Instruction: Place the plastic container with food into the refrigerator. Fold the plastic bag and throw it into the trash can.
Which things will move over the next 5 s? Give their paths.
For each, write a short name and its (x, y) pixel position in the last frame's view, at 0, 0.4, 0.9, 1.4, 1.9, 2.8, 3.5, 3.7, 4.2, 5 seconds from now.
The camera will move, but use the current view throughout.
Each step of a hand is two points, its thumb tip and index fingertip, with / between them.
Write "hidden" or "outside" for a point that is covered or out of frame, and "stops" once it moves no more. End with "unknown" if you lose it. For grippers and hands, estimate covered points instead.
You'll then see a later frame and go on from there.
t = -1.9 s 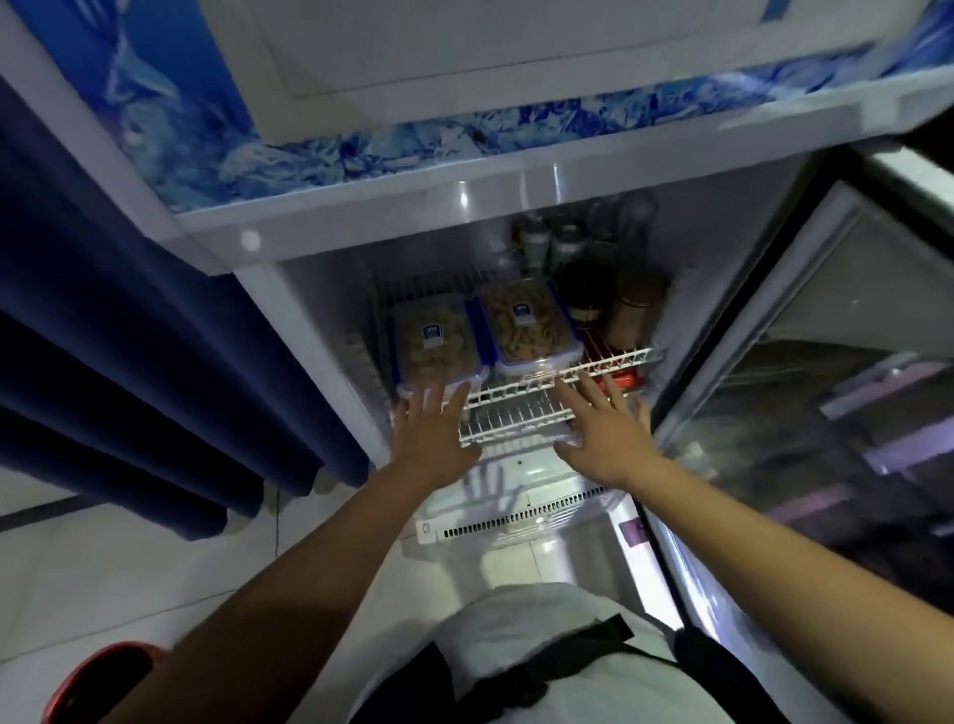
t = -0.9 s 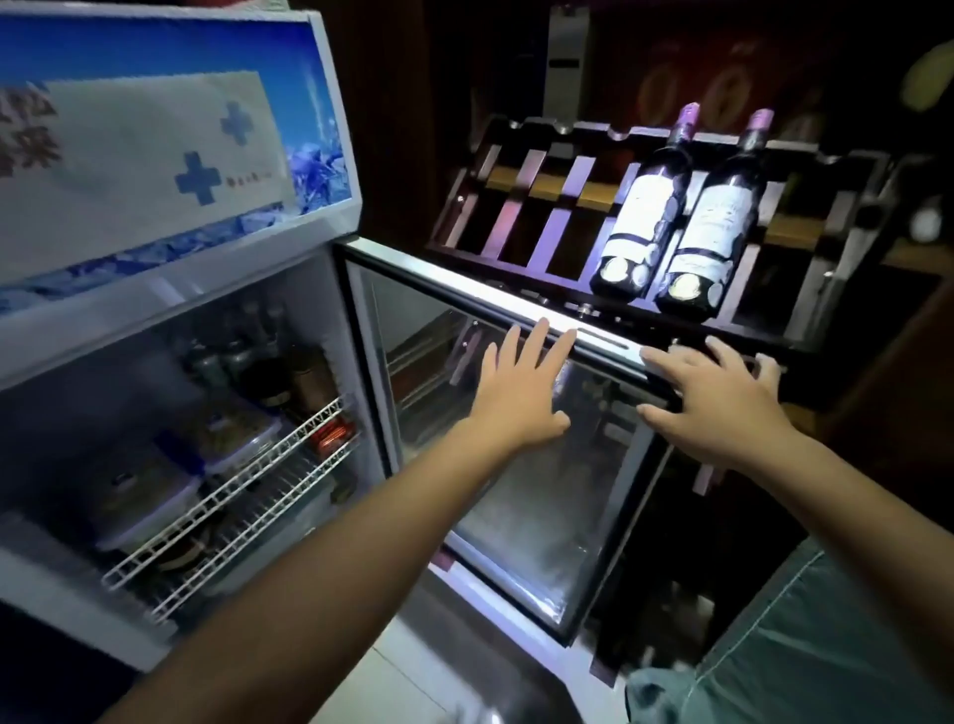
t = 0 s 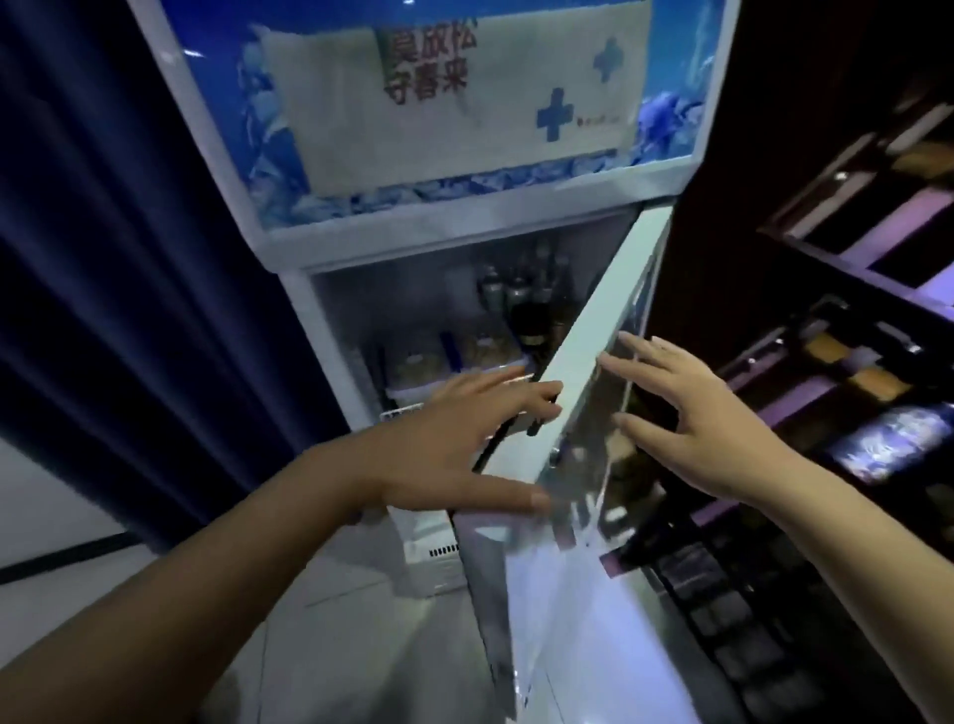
glass refrigerator door: (574, 448) (502, 407) (475, 362) (353, 394) hidden hidden hidden hidden hidden hidden
left hand: (540, 493)/(558, 406) (387, 419)/(394, 344) (374, 365)/(364, 301) (192, 563)/(106, 503) outside outside unknown
right hand: (610, 417)/(591, 349) (472, 382)/(471, 299) (460, 337)/(463, 266) (234, 565)/(224, 481) outside outside unknown

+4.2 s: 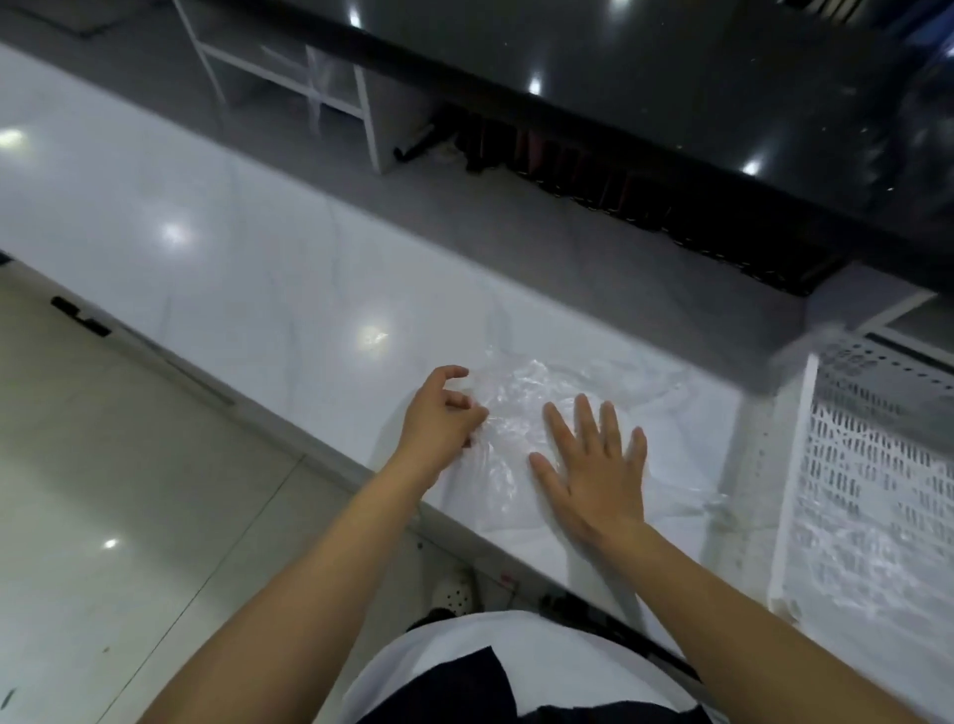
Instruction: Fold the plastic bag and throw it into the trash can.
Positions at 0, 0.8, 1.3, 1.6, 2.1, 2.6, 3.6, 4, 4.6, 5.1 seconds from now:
clear plastic bag: (544, 440) (560, 436) (552, 439) (560, 437) (574, 429) (478, 377) (478, 377) (478, 377) hidden hidden
clear plastic bag: (872, 582) (872, 582) (872, 582) (872, 582) (872, 582) (838, 600) (762, 583) (593, 498) (557, 439) (562, 432)
left hand: (483, 407)/(468, 374) (533, 418)/(490, 364) (531, 417)/(494, 363) (529, 417)/(495, 363) (594, 414)/(568, 351) (879, 567)/(901, 525) (763, 522)/(809, 527) (494, 426)/(515, 398) (482, 463)/(491, 442) (538, 385)/(544, 340)
right hand: (539, 450)/(556, 403) (586, 388)/(613, 354) (556, 444)/(573, 402) (599, 433)/(623, 394) (698, 473)/(725, 407) outside (912, 524)/(907, 526) (649, 430)/(648, 435) (574, 348)/(563, 359) (564, 398)/(574, 356)

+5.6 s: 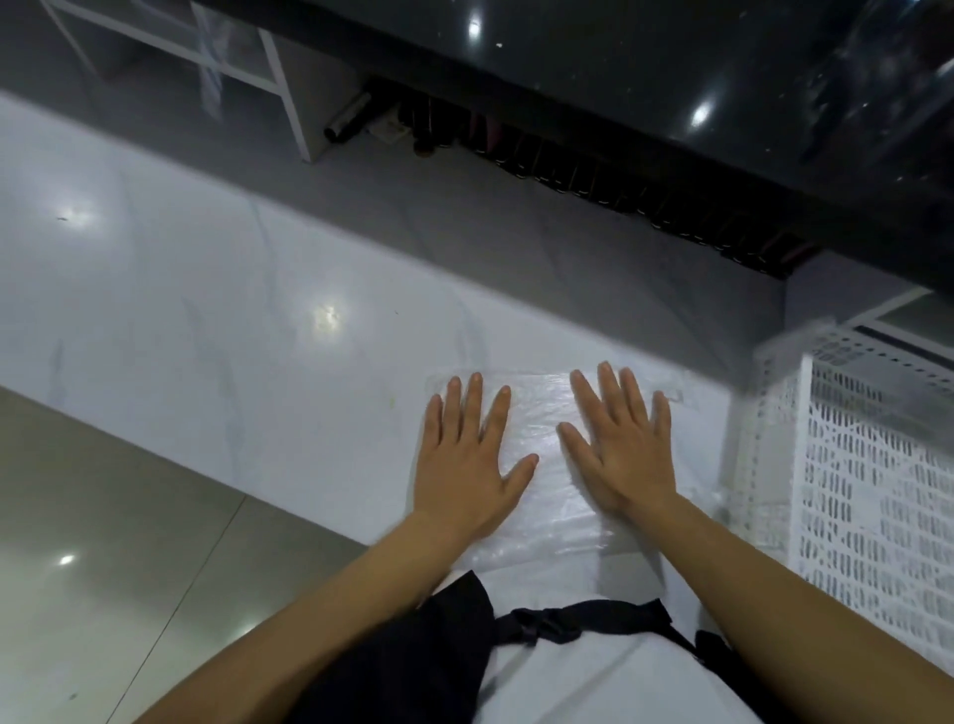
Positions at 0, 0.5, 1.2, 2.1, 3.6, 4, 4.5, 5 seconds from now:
clear plastic bag: (544, 460) (542, 458) (538, 470) (523, 427) (526, 439) (498, 446) (525, 444) (495, 452)
left hand: (530, 452)/(498, 389) (508, 494)/(468, 411) (499, 415)/(485, 387) (496, 441)/(495, 441) (488, 485)/(456, 421) (489, 485)/(449, 420) (475, 475)/(445, 400) (438, 467)/(424, 451)
right hand: (566, 423)/(581, 373) (618, 407)/(627, 363) (531, 536)/(543, 472) (511, 481)/(512, 427) (585, 379)/(593, 336) (504, 416)/(502, 369) (590, 414)/(600, 361) (531, 426)/(532, 378)

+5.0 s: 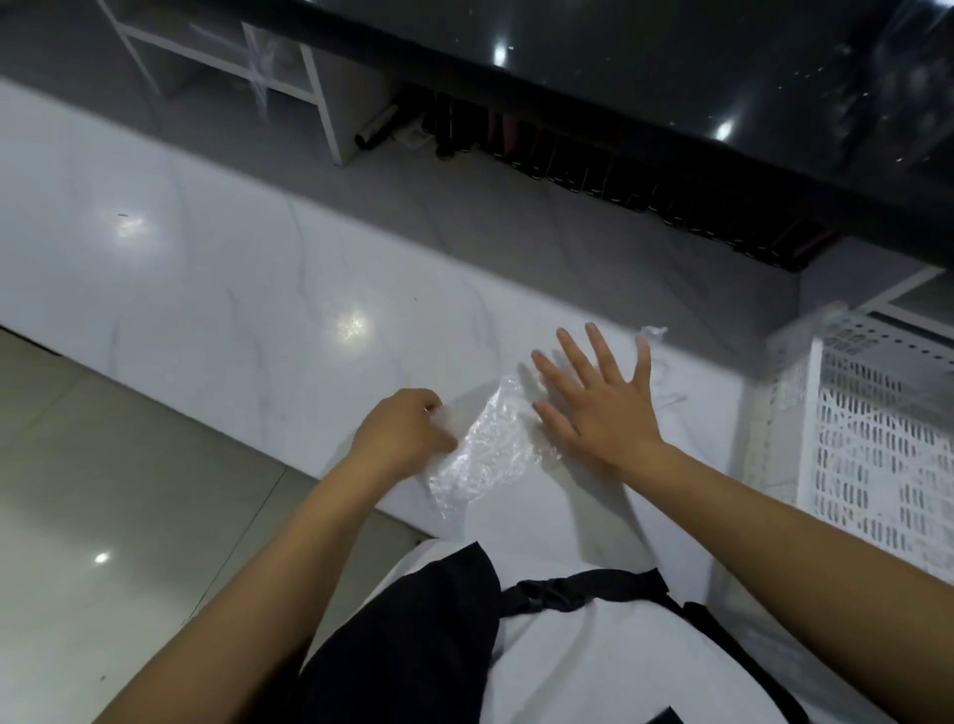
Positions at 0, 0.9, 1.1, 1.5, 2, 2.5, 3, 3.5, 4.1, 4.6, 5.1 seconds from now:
clear plastic bag: (507, 433) (464, 387) (461, 388) (479, 387) (550, 403) (558, 411) (563, 417) (540, 410) (521, 405) (525, 410) (550, 413)
left hand: (451, 440)/(438, 425) (395, 389)/(383, 316) (397, 385)/(402, 314) (449, 355)/(450, 265) (532, 397)/(551, 323) (565, 400)/(580, 367) (570, 423)/(557, 367) (557, 431)/(530, 359) (508, 405)/(486, 350) (510, 408)/(526, 386) (519, 402)/(545, 384)
right hand: (540, 403)/(542, 362) (513, 369)/(514, 321) (498, 397)/(500, 351) (491, 410)/(483, 367) (568, 397)/(574, 356) (586, 429)/(583, 388) (585, 426)/(591, 379) (557, 396)/(568, 355) (560, 399)/(570, 358) (564, 401)/(570, 361) (542, 435)/(558, 380)

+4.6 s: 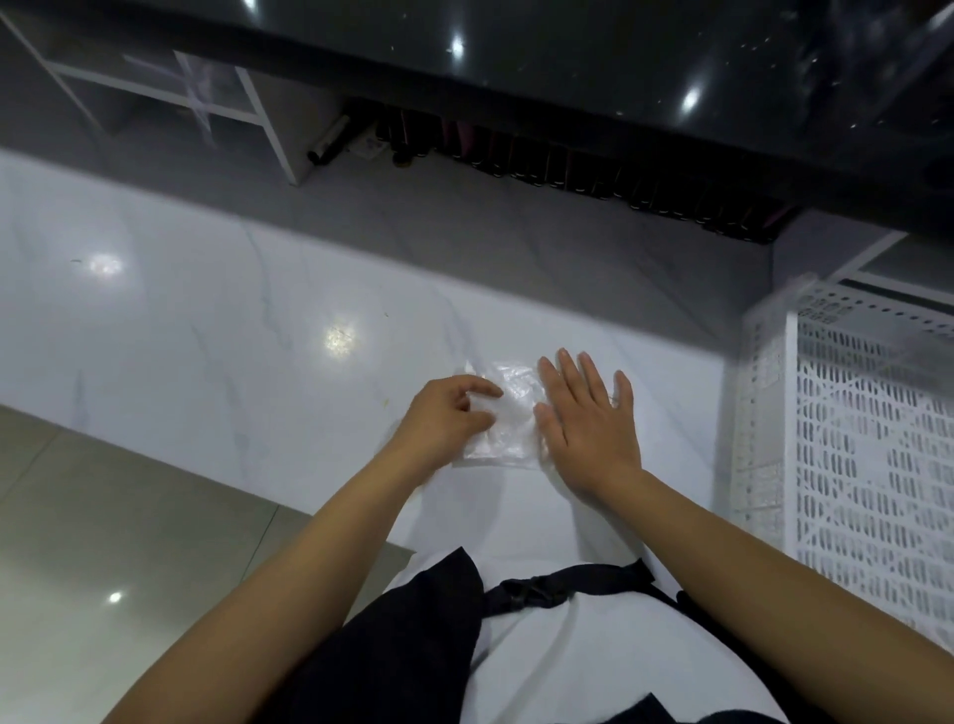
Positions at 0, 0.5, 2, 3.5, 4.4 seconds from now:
clear plastic bag: (510, 413) (532, 416) outside outside (834, 571)
left hand: (491, 417)/(504, 393) (495, 414)/(519, 393) outside outside (851, 639)/(828, 589)
right hand: (545, 403)/(548, 360) (522, 443)/(535, 384) outside outside outside

